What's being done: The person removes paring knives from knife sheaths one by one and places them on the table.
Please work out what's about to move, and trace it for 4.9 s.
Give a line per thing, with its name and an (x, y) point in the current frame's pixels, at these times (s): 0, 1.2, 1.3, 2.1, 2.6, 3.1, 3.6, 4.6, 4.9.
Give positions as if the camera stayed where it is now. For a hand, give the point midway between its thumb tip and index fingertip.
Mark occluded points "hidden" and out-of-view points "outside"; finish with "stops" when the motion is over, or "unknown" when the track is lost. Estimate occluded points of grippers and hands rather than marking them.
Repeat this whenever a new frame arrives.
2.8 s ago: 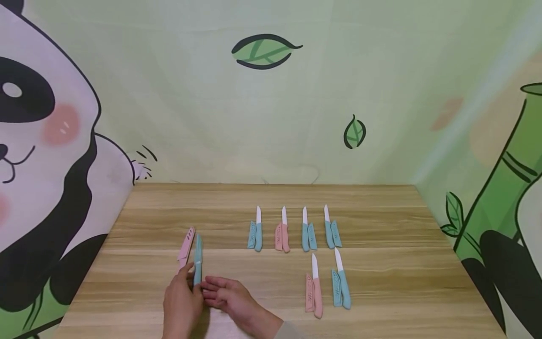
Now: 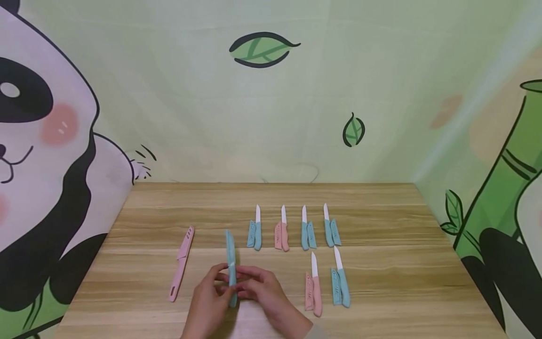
blue-handled paring knife: (232, 274) (254, 274) (257, 274) (276, 274) (285, 277) (291, 277) stops
blue knife sheath: (230, 246) (253, 248) (255, 248) (276, 246) (284, 249) (290, 249) stops
left hand: (234, 267) (253, 266) (256, 266) (274, 269) (282, 270) (289, 272) stops
right hand: (237, 266) (257, 267) (259, 267) (277, 269) (285, 270) (289, 270) stops

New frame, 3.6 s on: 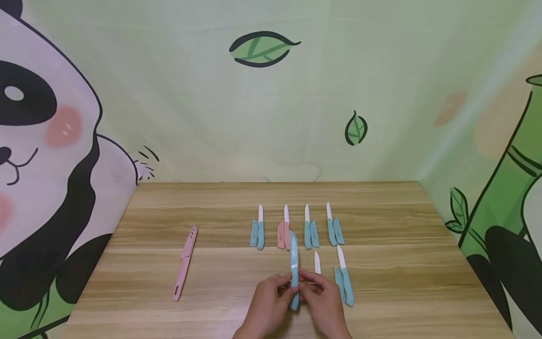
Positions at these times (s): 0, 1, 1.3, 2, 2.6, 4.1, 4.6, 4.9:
left hand: (293, 272) (293, 273) (293, 273) (293, 276) (286, 263) (285, 248) stops

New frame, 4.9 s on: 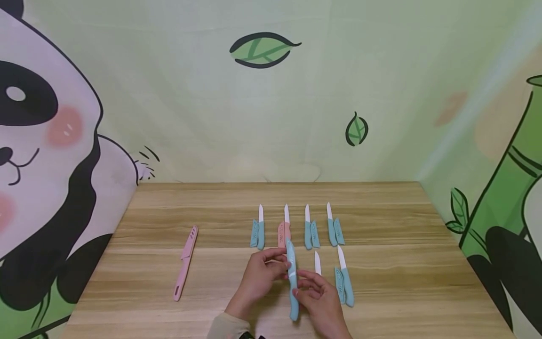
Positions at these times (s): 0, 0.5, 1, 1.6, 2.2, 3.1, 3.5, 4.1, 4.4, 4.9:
blue-handled paring knife: (293, 287) (293, 287) (292, 288) (291, 293) (290, 296) (290, 300) (289, 305) (288, 308) stops
right hand: (290, 271) (289, 272) (288, 273) (287, 280) (286, 283) (286, 291) (284, 297) (284, 299) stops

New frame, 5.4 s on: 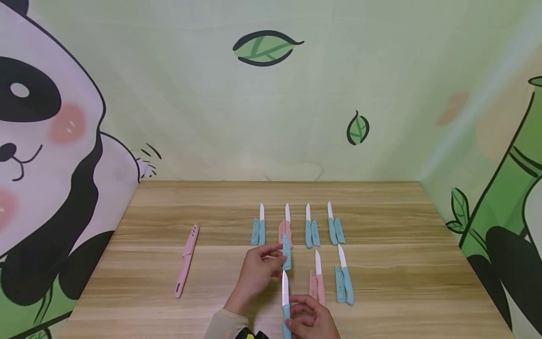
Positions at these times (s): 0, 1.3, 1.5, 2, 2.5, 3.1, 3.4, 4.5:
blue-handled paring knife: (286, 308) (292, 301) (294, 295) (294, 286) stops
blue knife sheath: (286, 253) (278, 268) (278, 273) (281, 283) (282, 288) (285, 291) stops
left hand: (281, 245) (274, 258) (273, 262) (276, 273) (276, 274) (279, 277) stops
right hand: (282, 299) (286, 297) (287, 293) (286, 283) (285, 281) (286, 279) stops

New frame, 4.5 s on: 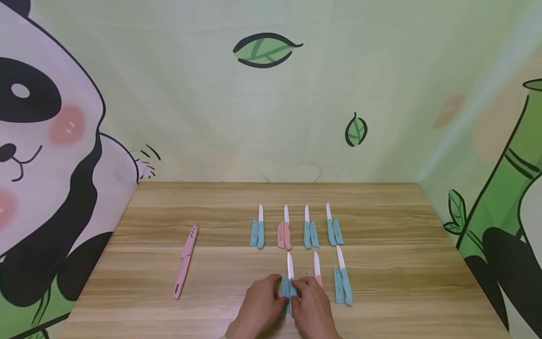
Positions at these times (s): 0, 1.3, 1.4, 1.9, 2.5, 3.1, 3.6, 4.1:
left hand: (280, 278) (200, 261) (192, 260) (184, 257) (189, 260) (189, 262) (191, 265) (196, 270)
right hand: (288, 279) (239, 282) (233, 283) (209, 282) (196, 286) (198, 288) (198, 286) (201, 280)

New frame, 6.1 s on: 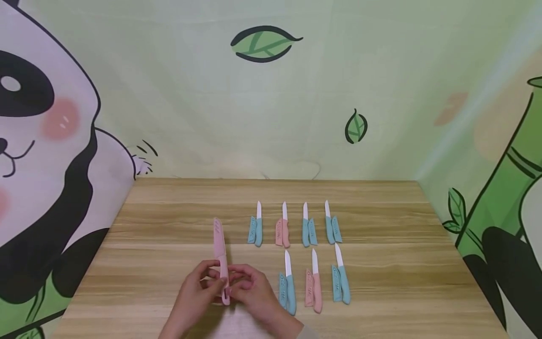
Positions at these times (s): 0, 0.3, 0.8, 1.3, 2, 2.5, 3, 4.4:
pink knife with slotted sheath: (223, 262) (232, 261) (243, 259) (261, 259) (284, 260) (289, 259) stops
left hand: (227, 263) (233, 263) (244, 261) (259, 259) (279, 262) (283, 261) stops
right hand: (227, 271) (235, 268) (245, 265) (260, 262) (282, 260) (286, 259) stops

